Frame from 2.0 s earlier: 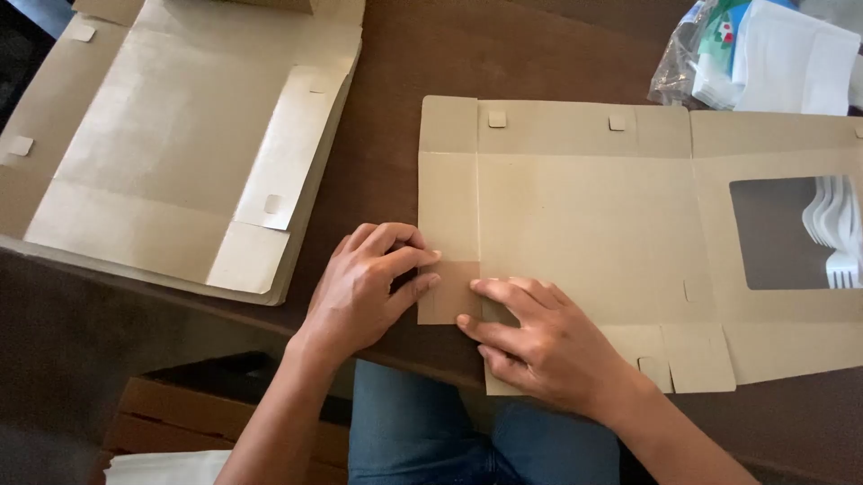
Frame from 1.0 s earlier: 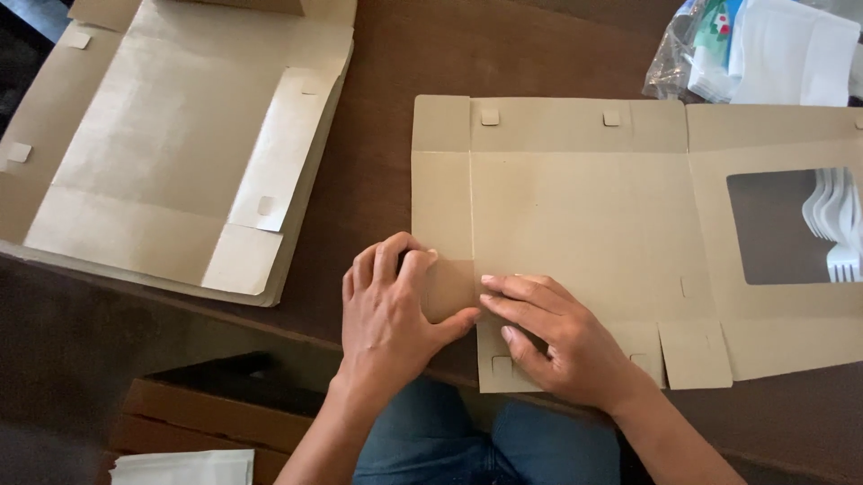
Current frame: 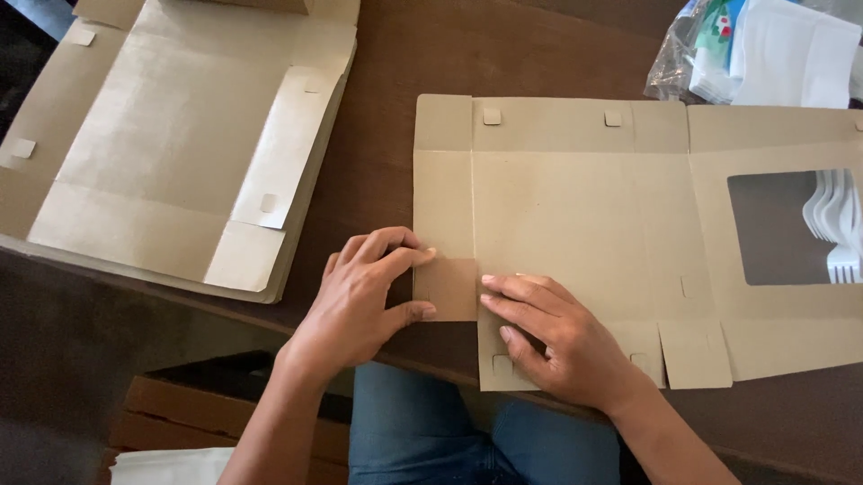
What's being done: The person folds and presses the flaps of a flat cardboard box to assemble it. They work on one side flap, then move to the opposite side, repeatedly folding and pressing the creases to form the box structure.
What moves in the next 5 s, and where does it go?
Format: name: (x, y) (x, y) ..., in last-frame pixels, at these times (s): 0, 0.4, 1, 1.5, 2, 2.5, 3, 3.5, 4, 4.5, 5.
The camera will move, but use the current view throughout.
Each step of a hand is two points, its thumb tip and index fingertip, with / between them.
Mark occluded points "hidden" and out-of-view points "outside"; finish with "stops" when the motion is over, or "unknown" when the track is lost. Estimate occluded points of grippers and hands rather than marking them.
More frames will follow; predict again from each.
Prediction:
left hand: (431, 310)/(430, 259) (473, 315)/(432, 262) (449, 310)/(432, 261) (433, 318)/(424, 269) (459, 322)/(432, 268) (480, 320)/(432, 263) (478, 321)/(428, 262) (429, 314)/(437, 270) (428, 312)/(442, 276) (431, 315)/(441, 276) (482, 311)/(443, 273)
right hand: (508, 328)/(482, 301) (511, 325)/(483, 298) (516, 319)/(490, 294) (533, 293)/(518, 271) (540, 306)/(541, 267) (547, 350)/(553, 269) stops

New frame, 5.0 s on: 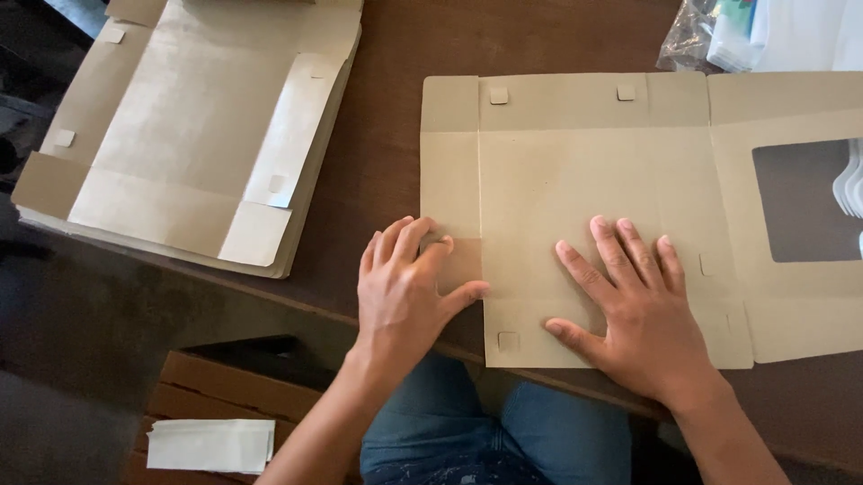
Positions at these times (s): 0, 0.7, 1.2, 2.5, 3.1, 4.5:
left hand: (486, 287)/(446, 250) (434, 295)/(443, 250) (446, 295)/(441, 253) (432, 294)/(439, 257) (480, 297)/(441, 254) (464, 295)/(442, 252)

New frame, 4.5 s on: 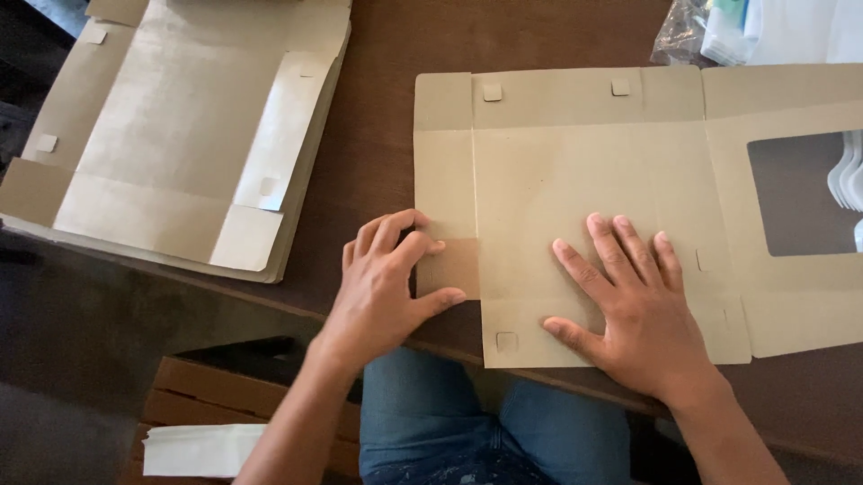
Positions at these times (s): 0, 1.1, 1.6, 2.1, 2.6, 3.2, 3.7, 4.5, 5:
left hand: (461, 295)/(438, 252) (429, 297)/(437, 254) (475, 295)/(439, 253) (462, 298)/(437, 250) (446, 297)/(436, 256) (481, 301)/(442, 252) (431, 294)/(442, 251) (456, 290)/(441, 251) (444, 291)/(445, 252)

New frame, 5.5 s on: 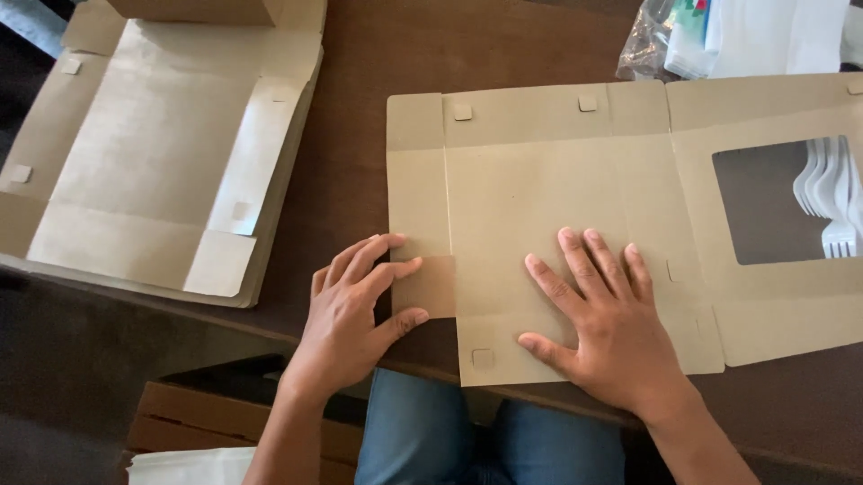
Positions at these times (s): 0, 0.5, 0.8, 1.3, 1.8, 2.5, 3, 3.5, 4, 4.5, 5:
left hand: (426, 311)/(418, 269) (461, 310)/(417, 267) (436, 311)/(417, 269) (432, 309)/(416, 266) (424, 309)/(420, 267) (398, 316)/(422, 275) (462, 291)/(443, 308) (486, 375)/(488, 328) (489, 302)/(470, 295) (483, 293)/(474, 247) (472, 300)/(473, 250)
right hand: (524, 341)/(531, 261) (524, 341)/(531, 262) (523, 340)/(531, 260) (524, 340)/(530, 260) (524, 340)/(533, 260) (525, 340)/(533, 260) (556, 326)/(572, 249) (753, 295)/(729, 249) (635, 300)/(663, 250) (624, 296)/(648, 245) (638, 305)/(660, 236)

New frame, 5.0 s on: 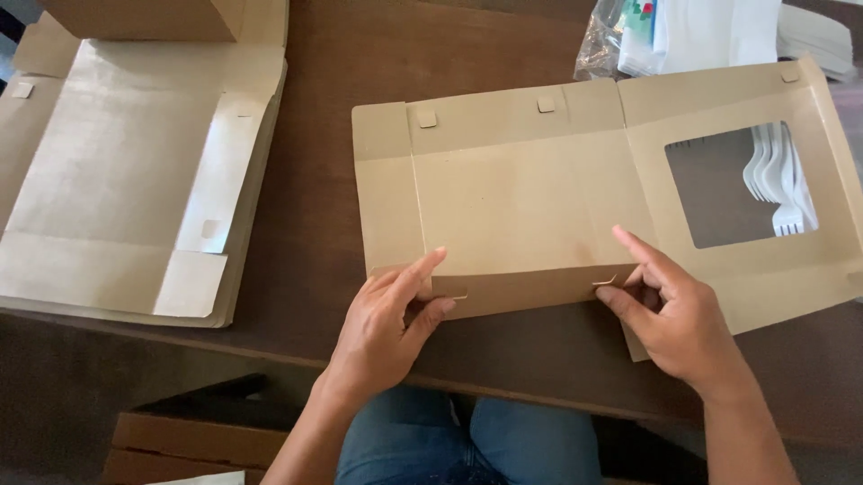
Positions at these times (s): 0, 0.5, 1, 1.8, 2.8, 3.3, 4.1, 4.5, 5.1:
left hand: (445, 302)/(443, 252) (438, 293)/(430, 244) (443, 293)/(431, 244) (438, 306)/(456, 296) (433, 288)/(456, 275) (429, 286)/(456, 273) (434, 287)/(457, 275) (436, 288)/(457, 277) (429, 287)/(458, 276)
right hand: (605, 295)/(621, 228) (601, 286)/(626, 223) (590, 282)/(615, 233) (591, 285)/(586, 277) (486, 336)/(475, 305) (467, 339)/(449, 309) (600, 317)/(580, 301) (622, 318)/(599, 296) (526, 326)/(514, 305)

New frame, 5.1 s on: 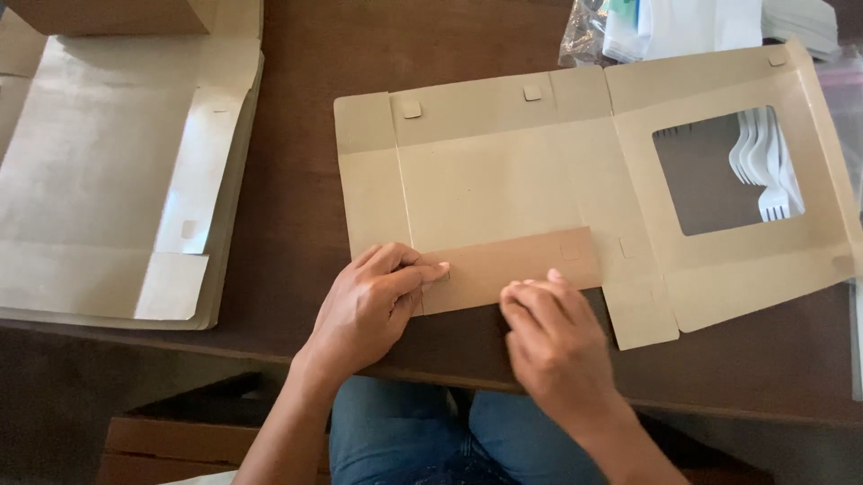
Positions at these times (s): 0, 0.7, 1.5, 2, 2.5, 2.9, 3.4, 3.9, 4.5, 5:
left hand: (417, 281)/(446, 268) (413, 282)/(441, 268) (421, 283)/(444, 269) (444, 310)/(446, 269) (472, 308)/(462, 275) (529, 295)/(510, 263) (591, 280)/(570, 257) (541, 292)/(537, 260) (470, 301)/(468, 240) (441, 279)/(439, 249)
right hand: (515, 317)/(503, 296) (444, 328)/(430, 308) (587, 306)/(574, 282) (591, 290)/(582, 280) (598, 271)/(582, 250) (634, 269)/(583, 247) (627, 256)/(584, 250) (620, 258)/(582, 247) (614, 260)/(581, 252) (606, 274)/(592, 263)

